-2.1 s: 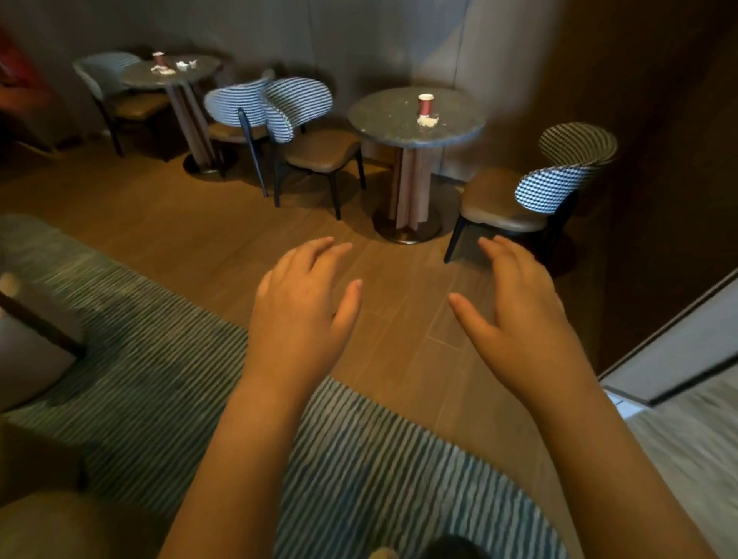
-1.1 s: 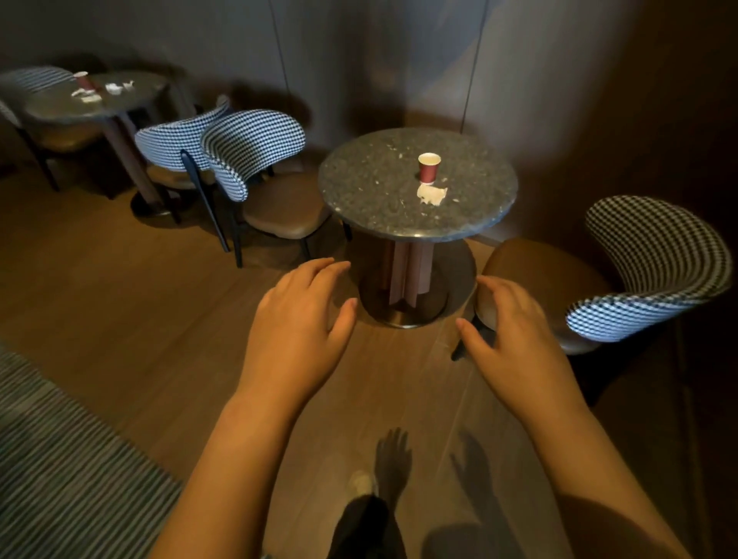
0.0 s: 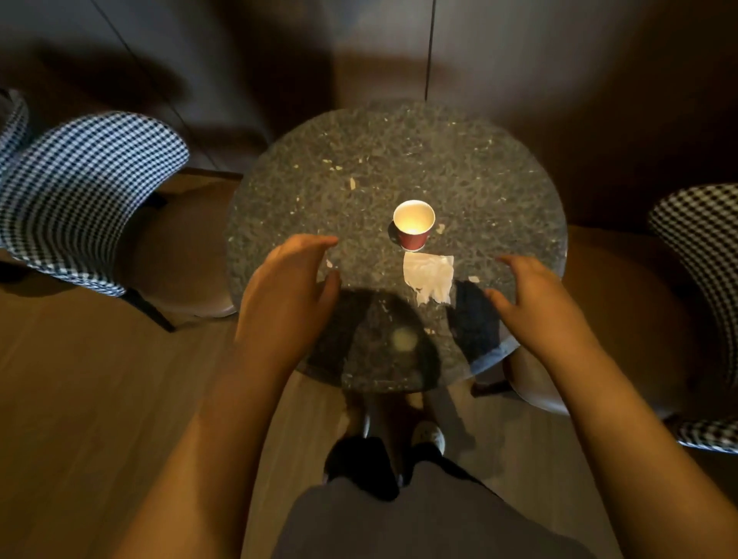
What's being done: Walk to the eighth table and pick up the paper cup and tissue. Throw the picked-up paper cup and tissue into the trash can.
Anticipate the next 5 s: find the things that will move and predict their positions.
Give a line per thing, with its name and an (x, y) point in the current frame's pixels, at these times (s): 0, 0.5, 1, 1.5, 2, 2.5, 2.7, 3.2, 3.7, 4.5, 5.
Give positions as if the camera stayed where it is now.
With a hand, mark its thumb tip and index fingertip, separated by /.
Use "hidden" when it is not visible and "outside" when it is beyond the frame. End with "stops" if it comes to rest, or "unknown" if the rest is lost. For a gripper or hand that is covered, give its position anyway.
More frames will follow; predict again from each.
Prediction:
red paper cup: (414, 224) (414, 224) (414, 218) (415, 231) (423, 224) (700, 350) outside hidden hidden hidden hidden
ragged white tissue: (429, 277) (429, 277) (424, 299) (420, 316) (452, 313) (696, 471) outside hidden hidden hidden hidden
left hand: (333, 269)/(332, 237) (380, 237)/(391, 217) (389, 236)/(398, 224) (397, 239)/(404, 238) (406, 233)/(411, 231) (682, 367)/(709, 360) outside unknown
right hand: (486, 289)/(497, 254) (448, 296)/(439, 280) (442, 308)/(445, 290) (437, 327)/(440, 325) (478, 325)/(484, 327) outside outside unknown

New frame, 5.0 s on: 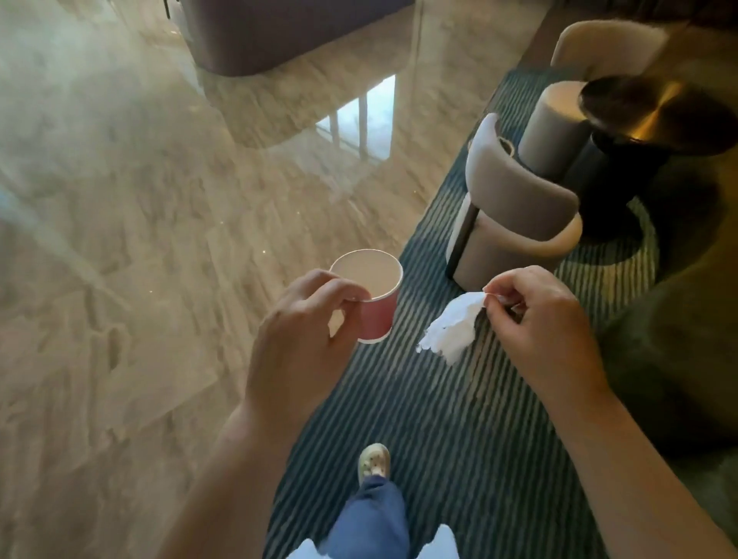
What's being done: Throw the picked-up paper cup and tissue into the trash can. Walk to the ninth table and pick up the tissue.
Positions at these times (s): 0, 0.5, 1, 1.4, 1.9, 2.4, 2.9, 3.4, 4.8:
red paper cup: (367, 293) (414, 100) (457, 18) (481, 9) (512, 1) (508, 58) (495, 113) (484, 138) hidden
ragged white tissue: (452, 327) (461, 152) (484, 45) (503, 46) (532, 15) (519, 64) (502, 123) (499, 142) hidden
left hand: (359, 303)/(364, 296) (408, 103)/(411, 101) (453, 18)/(456, 19) (478, 7)/(479, 11) (506, 3)/(509, 1) (503, 57)/(504, 59) (492, 114)/(492, 114) (480, 138)/(482, 139) outside
right hand: (485, 298)/(488, 294) (482, 130)/(484, 123) (506, 30)/(507, 28) (521, 32)/(520, 29) (548, 8)/(548, 6) (528, 65)/(528, 63) (505, 125)/(506, 124) (496, 143)/(498, 145) outside

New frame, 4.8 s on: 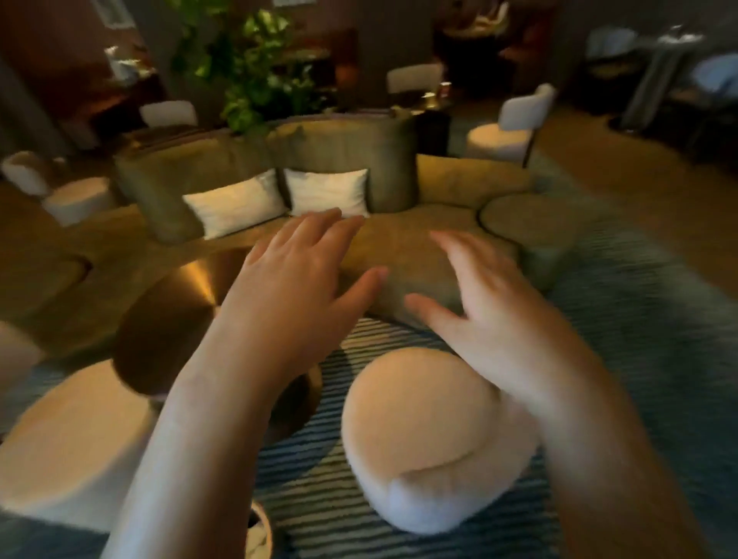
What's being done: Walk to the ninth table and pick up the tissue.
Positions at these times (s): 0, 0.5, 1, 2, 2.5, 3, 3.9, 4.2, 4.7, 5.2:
left hand: (390, 264)/(370, 199) outside outside outside outside outside outside outside outside (704, 3)/outside
right hand: (402, 289)/(425, 212) outside outside outside outside outside outside outside outside (718, 4)/(718, 2)

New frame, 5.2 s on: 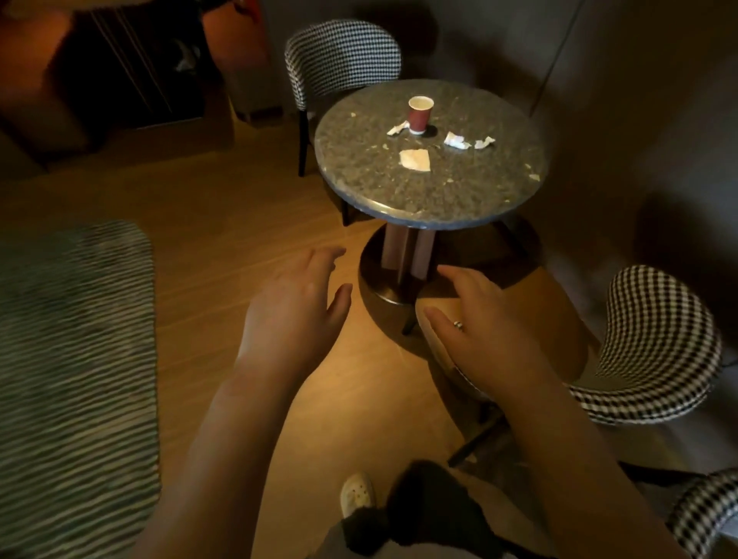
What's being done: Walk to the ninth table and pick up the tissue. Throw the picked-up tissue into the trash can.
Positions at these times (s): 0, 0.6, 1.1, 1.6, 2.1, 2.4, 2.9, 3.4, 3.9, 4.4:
flat square white tissue: (415, 160) (415, 160) (415, 160) (416, 159) (423, 144) (483, 123) (371, 443) hidden hidden hidden
small crumpled white tissue: (457, 142) (457, 142) (457, 142) (447, 148) (458, 155) (512, 149) outside hidden hidden hidden
left hand: (351, 282)/(343, 239) (412, 133)/(414, 115) (407, 157)/(408, 150) (410, 160)/(415, 159) (415, 141)/(418, 143) (469, 119)/(476, 119) (367, 388)/(397, 415) unknown
right hand: (428, 299)/(437, 255) (470, 148)/(478, 132) (456, 141)/(459, 134) (453, 153)/(454, 145) (457, 158)/(458, 159) (503, 153)/(509, 154) outside unknown

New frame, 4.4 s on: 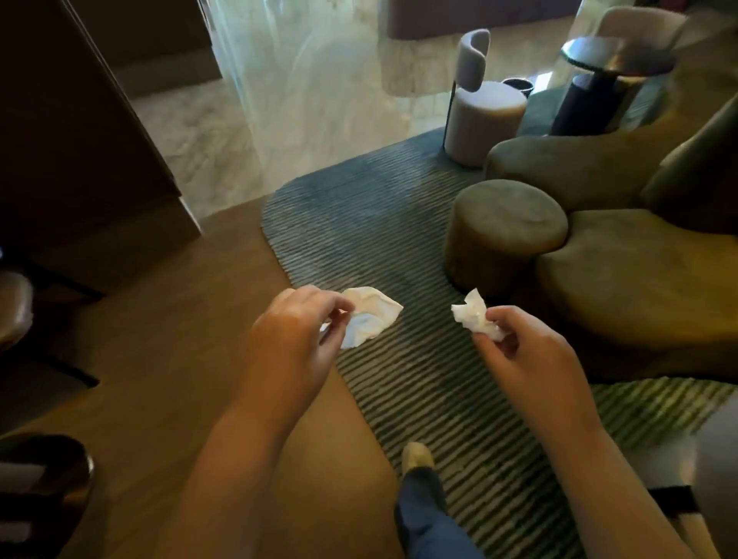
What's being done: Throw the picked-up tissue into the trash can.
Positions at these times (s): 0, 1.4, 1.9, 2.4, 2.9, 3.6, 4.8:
flat square white tissue: (369, 316) (396, 18) outside outside outside outside (525, 11)
small crumpled white tissue: (475, 315) (433, 29) outside outside outside outside (532, 15)
left hand: (348, 321)/(351, 310) (389, 19)/(390, 18) outside outside outside outside (522, 10)/(524, 11)
right hand: (472, 337)/(474, 317) (434, 38)/(435, 34) outside outside outside outside (529, 16)/(530, 16)

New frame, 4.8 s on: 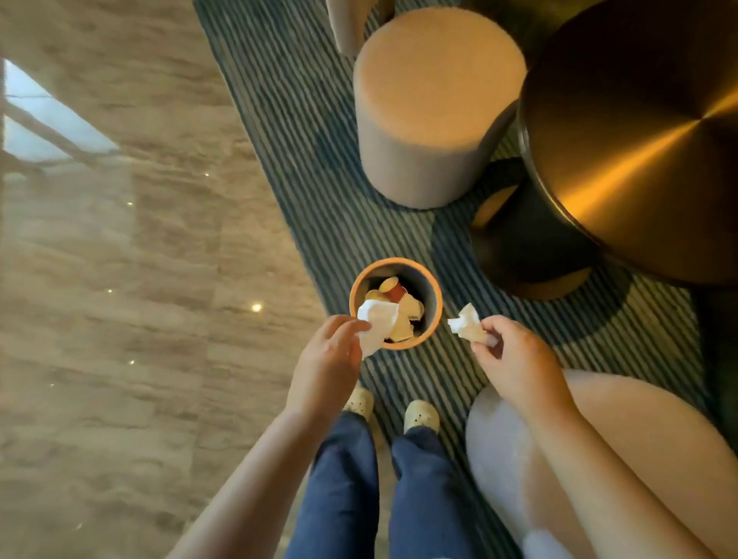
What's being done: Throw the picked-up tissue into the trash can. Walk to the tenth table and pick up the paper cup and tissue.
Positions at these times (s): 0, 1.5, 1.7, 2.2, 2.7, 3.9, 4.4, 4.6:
left hand: (356, 336)/(367, 325) (424, 229)/(415, 190) (487, 171)/(498, 76) unknown
right hand: (472, 342)/(473, 336) (442, 235)/(466, 204) (502, 201)/(570, 140) unknown

